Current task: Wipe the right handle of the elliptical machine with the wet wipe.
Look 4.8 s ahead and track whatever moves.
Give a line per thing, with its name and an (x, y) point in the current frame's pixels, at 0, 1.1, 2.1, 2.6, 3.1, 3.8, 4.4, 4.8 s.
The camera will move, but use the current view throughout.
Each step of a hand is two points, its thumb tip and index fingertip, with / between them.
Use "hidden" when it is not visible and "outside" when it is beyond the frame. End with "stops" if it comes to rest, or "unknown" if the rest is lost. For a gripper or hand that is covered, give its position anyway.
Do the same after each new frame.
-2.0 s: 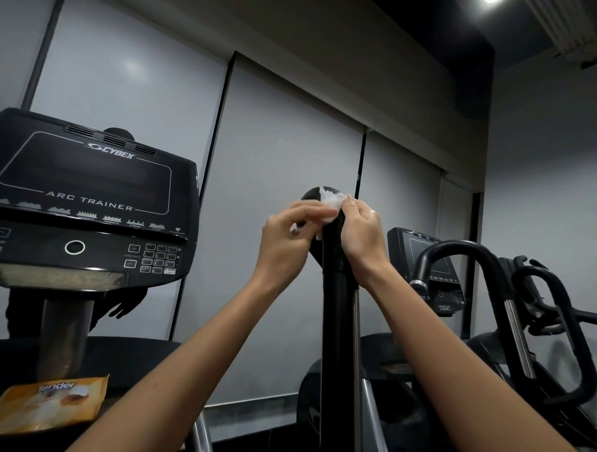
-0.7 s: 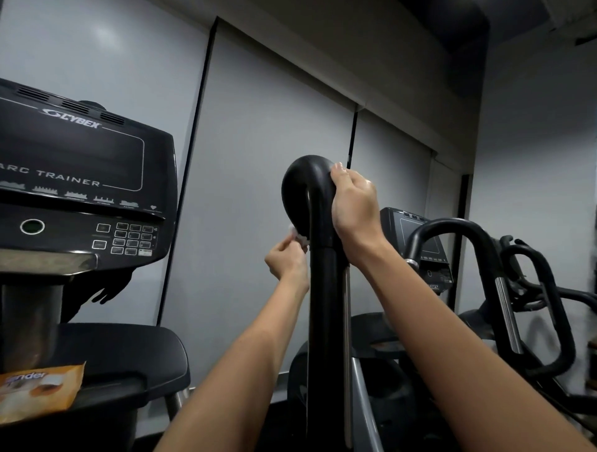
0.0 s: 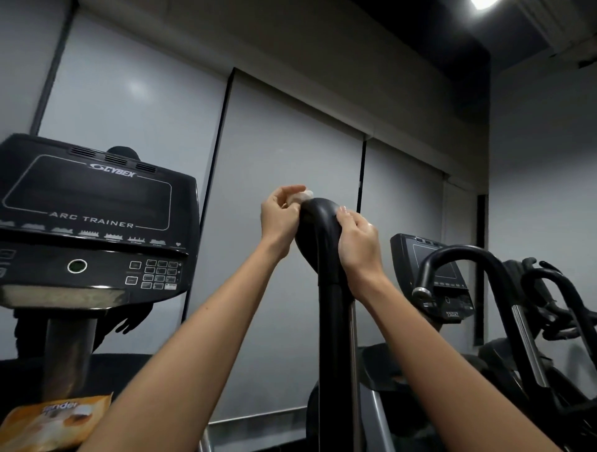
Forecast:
crumpled white wet wipe: (301, 197) (337, 238) (322, 196) (334, 235) (309, 194) (320, 189) (329, 262) (335, 217)
left hand: (298, 205)/(305, 192) (305, 188)/(312, 191) (309, 193)/(314, 204) (308, 208)/(317, 213) (305, 209)/(307, 210) (307, 195)/(316, 203) (330, 196)/(330, 210) (330, 197)/(327, 209)
right hand: (344, 206)/(326, 218) (337, 230)/(331, 226) (324, 202)/(317, 209) (346, 244)/(329, 237) (306, 195)/(309, 196) (322, 191)/(319, 189) (336, 257)/(325, 250) (337, 216)/(330, 223)

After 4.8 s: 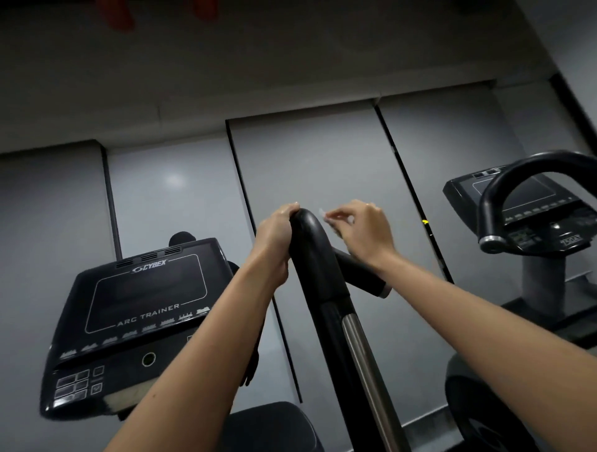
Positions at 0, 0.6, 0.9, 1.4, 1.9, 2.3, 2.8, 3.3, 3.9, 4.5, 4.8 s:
crumpled white wet wipe: (326, 216) (381, 274) (378, 277) (373, 282) (378, 282) (383, 282) hidden hidden (314, 208) (354, 254) (312, 204)
left hand: (301, 203)/(306, 215) (309, 198)/(294, 219) (307, 204)/(309, 225) (308, 203)/(298, 218) (306, 203)/(300, 223) (304, 203)/(297, 224) (302, 205)/(304, 226) (303, 208)/(307, 224) stops
right hand: (326, 215)/(326, 224) (399, 285)/(377, 277) (323, 245)/(317, 248) (388, 299)/(370, 289) (325, 248)/(326, 254) (396, 296)/(388, 291) (331, 253)/(321, 252) (313, 228)/(310, 235) (320, 222)/(315, 220) (371, 262)/(358, 263) (321, 217)/(310, 221)

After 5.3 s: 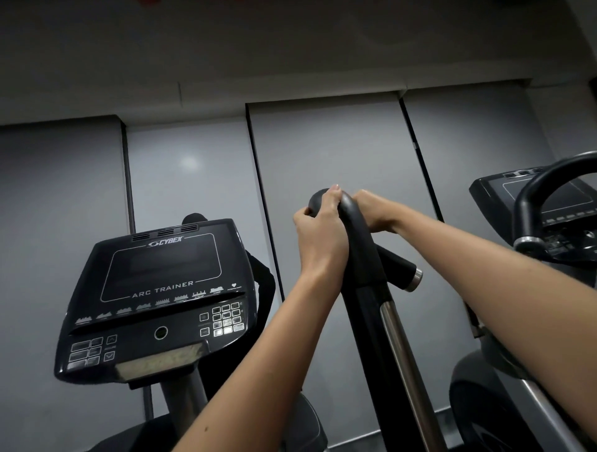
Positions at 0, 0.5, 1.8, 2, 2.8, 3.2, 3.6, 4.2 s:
crumpled white wet wipe: (367, 220) (387, 248) (389, 241) (389, 241) (404, 265) (391, 249) (395, 273) hidden
right hand: (347, 224)/(348, 226) (413, 262)/(398, 276) (390, 243)/(386, 243) (403, 256)/(384, 249) (398, 272)/(388, 267) (396, 248)/(383, 247) (403, 277)/(387, 275) (373, 234)/(355, 235)

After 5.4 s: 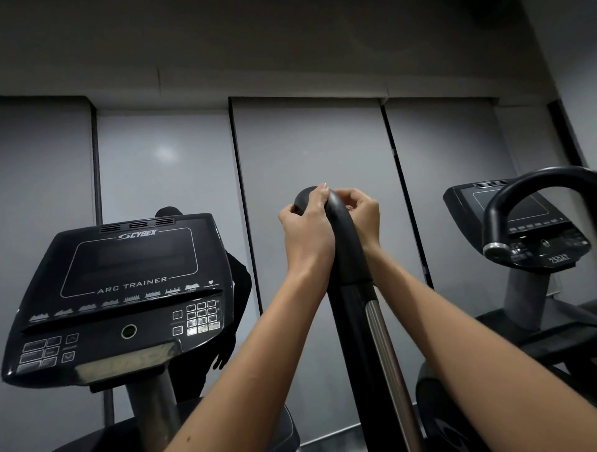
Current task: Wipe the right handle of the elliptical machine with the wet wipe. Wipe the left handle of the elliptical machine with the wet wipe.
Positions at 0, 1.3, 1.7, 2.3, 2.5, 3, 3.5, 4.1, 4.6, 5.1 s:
crumpled white wet wipe: hidden (331, 277) outside hidden hidden hidden hidden hidden hidden hidden
left hand: (326, 185)/(321, 203) (285, 240)/(300, 242) outside unknown
right hand: (322, 201)/(325, 200) (334, 246)/(344, 233) outside unknown

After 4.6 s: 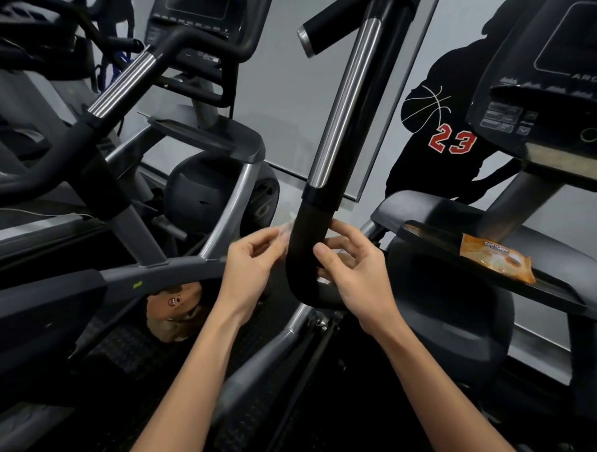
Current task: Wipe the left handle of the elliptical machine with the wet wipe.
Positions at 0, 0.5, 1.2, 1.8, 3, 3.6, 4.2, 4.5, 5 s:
crumpled white wet wipe: (288, 226) (286, 233) (296, 216) (299, 244) (289, 237) (292, 223) (289, 229) (288, 227) (287, 224)
left hand: (289, 232)/(299, 220) (286, 236)/(298, 227) (290, 231)/(292, 215) (286, 252)/(290, 237) (286, 234)/(299, 229) (289, 225)/(300, 222) (292, 217)/(299, 214) (299, 210)/(296, 230) (292, 216)/(303, 219)
right hand: (313, 245)/(317, 216) (312, 246)/(317, 221) (311, 248)/(315, 220) (311, 246)/(315, 221) (313, 253)/(320, 220) (307, 251)/(319, 221) (311, 256)/(316, 223) (306, 259)/(312, 228) (304, 269)/(313, 242)

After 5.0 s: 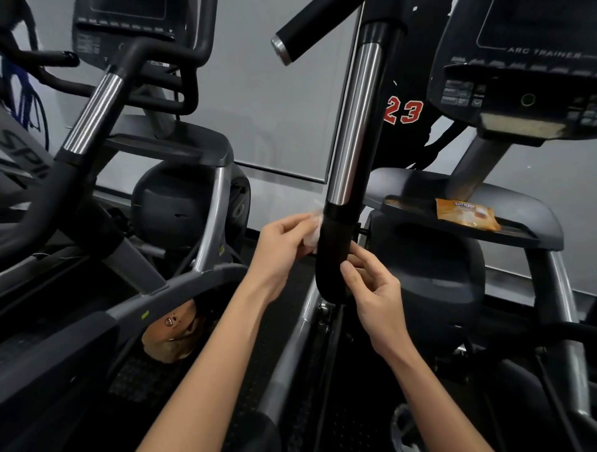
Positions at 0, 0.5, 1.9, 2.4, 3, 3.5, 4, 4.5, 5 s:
crumpled white wet wipe: (314, 228) (317, 245) (321, 228) (315, 219) (326, 230) (337, 233) (318, 224) (313, 247) (308, 267)
left hand: (317, 220)/(329, 222) (316, 249)/(317, 238) (322, 234)/(322, 219) (316, 220)/(326, 215) (324, 233)/(326, 221) (329, 242)/(334, 224) (317, 226)/(321, 213) (324, 219)/(339, 222) (319, 245)/(331, 256)

